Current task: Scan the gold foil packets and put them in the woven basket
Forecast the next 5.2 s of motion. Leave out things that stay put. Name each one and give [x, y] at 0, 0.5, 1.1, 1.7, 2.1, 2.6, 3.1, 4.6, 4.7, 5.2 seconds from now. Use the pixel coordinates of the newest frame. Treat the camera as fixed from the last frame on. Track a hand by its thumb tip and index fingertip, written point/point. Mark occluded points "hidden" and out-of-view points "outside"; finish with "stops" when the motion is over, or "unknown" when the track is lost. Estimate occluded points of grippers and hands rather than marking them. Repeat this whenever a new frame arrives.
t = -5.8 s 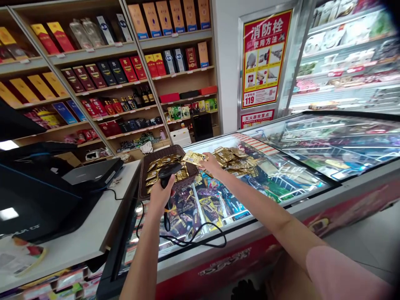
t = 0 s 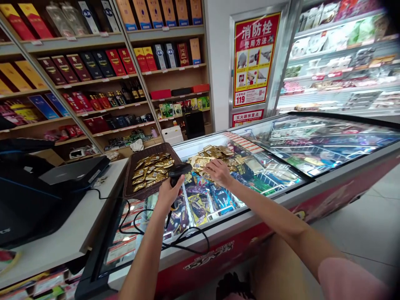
black handheld barcode scanner: [169, 174] [187, 170] [184, 173] [160, 175] [136, 183] [137, 182] [171, 171] [147, 175] [139, 177] [132, 184]
gold foil packet: [200, 164] [207, 168] [206, 171] hidden hidden hidden hidden hidden hidden hidden
gold foil packet: hidden hidden hidden hidden hidden [162, 162] [193, 160] hidden hidden hidden
right hand: [205, 169]/[202, 172] [213, 170]/[210, 172] [215, 172]/[213, 176] [204, 173]/[202, 173] [163, 176]/[167, 174] [167, 165]/[166, 165] [202, 166]/[200, 167] [202, 167]/[198, 166] [191, 166]/[187, 165] [158, 183]/[161, 175]

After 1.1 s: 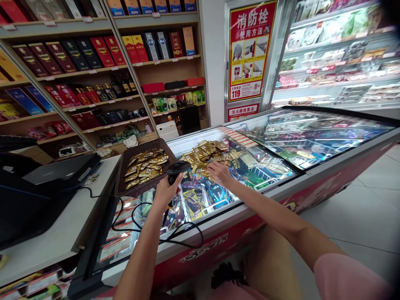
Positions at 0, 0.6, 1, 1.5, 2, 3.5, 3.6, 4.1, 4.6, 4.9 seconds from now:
black handheld barcode scanner: [177, 170] [152, 173] [127, 181] [129, 180] [163, 169] [139, 173] [130, 175] [124, 183] [144, 169] [164, 164]
gold foil packet: hidden hidden hidden [156, 160] [187, 156] hidden hidden hidden hidden hidden
gold foil packet: hidden hidden hidden hidden hidden hidden hidden [151, 175] [171, 158] [188, 156]
left hand: [183, 174]/[180, 183] [157, 176]/[157, 184] [134, 183]/[135, 190] [136, 182]/[138, 190] [169, 172]/[167, 180] [147, 174]/[147, 182] [138, 177]/[139, 185] [130, 184]/[133, 192] [151, 172]/[150, 181] [170, 168]/[166, 179]
right hand: [209, 168]/[208, 172] [199, 169]/[197, 169] [157, 173]/[162, 171] [161, 162]/[160, 162] [197, 162]/[194, 164] [197, 164]/[192, 162] [185, 163]/[181, 161] [152, 180]/[155, 173] [176, 156]/[174, 154] [194, 155]/[192, 154]

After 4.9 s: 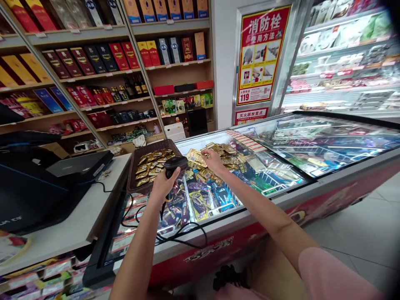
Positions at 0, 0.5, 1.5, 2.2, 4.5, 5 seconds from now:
black handheld barcode scanner: [174, 164] [180, 166] [140, 176] [149, 173] [139, 176] [136, 179]
gold foil packet: [196, 157] [204, 168] hidden hidden hidden hidden
left hand: [180, 168]/[175, 178] [186, 170]/[181, 180] [145, 178]/[146, 186] [155, 176]/[154, 185] [145, 177]/[146, 185] unknown
right hand: [202, 156]/[200, 155] [212, 166]/[209, 164] [178, 165]/[177, 166] [174, 164]/[179, 155] [207, 158]/[206, 153] unknown

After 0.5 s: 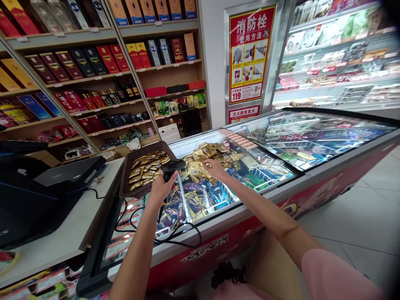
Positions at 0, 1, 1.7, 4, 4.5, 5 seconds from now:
black handheld barcode scanner: [172, 167] [132, 180] [141, 177] [131, 180] [128, 183] [125, 186]
left hand: [178, 172]/[174, 181] [138, 182]/[139, 190] [148, 179]/[147, 189] [138, 181]/[139, 189] unknown
right hand: [206, 166]/[202, 165] [172, 167]/[171, 167] [167, 166]/[172, 157] [201, 158]/[199, 154] unknown

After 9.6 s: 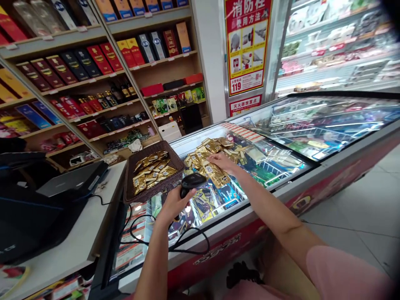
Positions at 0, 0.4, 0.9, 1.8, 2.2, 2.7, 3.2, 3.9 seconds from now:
black handheld barcode scanner: [191, 182] [193, 182] [174, 183] [113, 212] [135, 192] [169, 163] [169, 169] [132, 172]
gold foil packet: [211, 168] [212, 172] [213, 155] hidden hidden hidden hidden hidden
gold foil packet: hidden hidden hidden [138, 186] [155, 169] [194, 155] [195, 157] hidden
left hand: [195, 189]/[189, 197] [196, 190]/[190, 199] [179, 189]/[176, 200] [119, 213]/[128, 218] [140, 196]/[145, 202] [171, 168]/[172, 176] [170, 173]/[173, 181] [131, 172]/[141, 177]
right hand: [206, 159]/[207, 163] [206, 164]/[209, 167] [217, 156]/[220, 150] [140, 192]/[144, 186] [160, 168]/[161, 165] [201, 152]/[199, 149] [202, 153]/[201, 150] [203, 158]/[203, 155]

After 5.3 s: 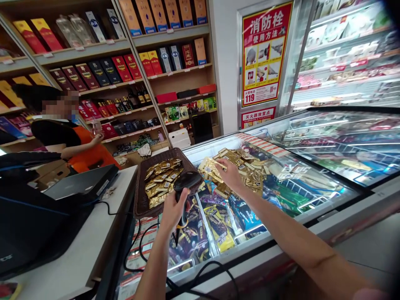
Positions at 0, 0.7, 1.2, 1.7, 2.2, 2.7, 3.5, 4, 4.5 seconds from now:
black handheld barcode scanner: [186, 182] [185, 181] [173, 182] [133, 186] [133, 187] [151, 180] [190, 183] [193, 185] [189, 183]
gold foil packet: [211, 169] [233, 156] hidden hidden hidden hidden hidden hidden hidden
gold foil packet: hidden hidden hidden hidden [158, 182] [178, 178] [217, 169] [215, 170] hidden
left hand: [187, 188]/[189, 195] [186, 187]/[187, 193] [175, 184]/[177, 193] [135, 187]/[145, 193] [135, 187]/[147, 193] [156, 183]/[163, 189] [190, 191]/[192, 196] [194, 192]/[193, 202] [192, 192]/[191, 196]
right hand: [216, 165]/[216, 164] [235, 158]/[234, 152] [234, 162]/[231, 157] [177, 179]/[177, 174] [166, 182]/[163, 182] unknown

